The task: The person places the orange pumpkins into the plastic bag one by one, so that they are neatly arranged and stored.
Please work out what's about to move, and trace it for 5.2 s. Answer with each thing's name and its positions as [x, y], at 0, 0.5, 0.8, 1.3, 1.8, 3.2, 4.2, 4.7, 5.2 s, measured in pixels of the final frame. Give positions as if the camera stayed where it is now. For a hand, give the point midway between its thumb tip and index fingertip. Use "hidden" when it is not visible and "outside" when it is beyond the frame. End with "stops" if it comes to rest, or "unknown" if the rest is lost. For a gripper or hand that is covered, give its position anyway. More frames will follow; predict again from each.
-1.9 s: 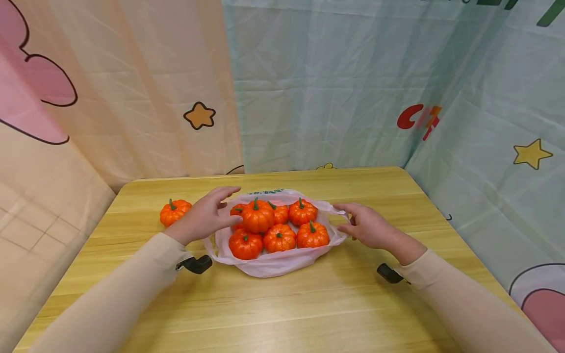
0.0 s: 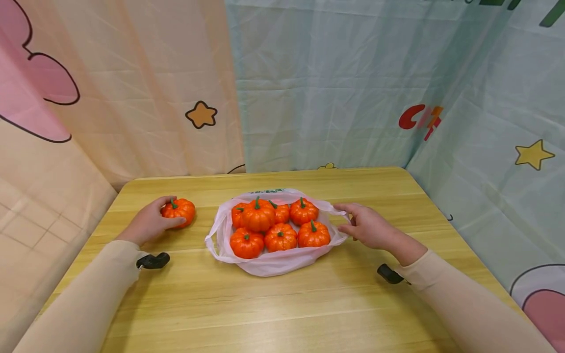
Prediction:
small orange pumpkin: [178, 213] [179, 212] [179, 212] [180, 201] [205, 187] [300, 208] [304, 215] [303, 218] hidden
left hand: [177, 209] [177, 209] [177, 209] [178, 197] [204, 184] [300, 205] [303, 213] [301, 216] unknown

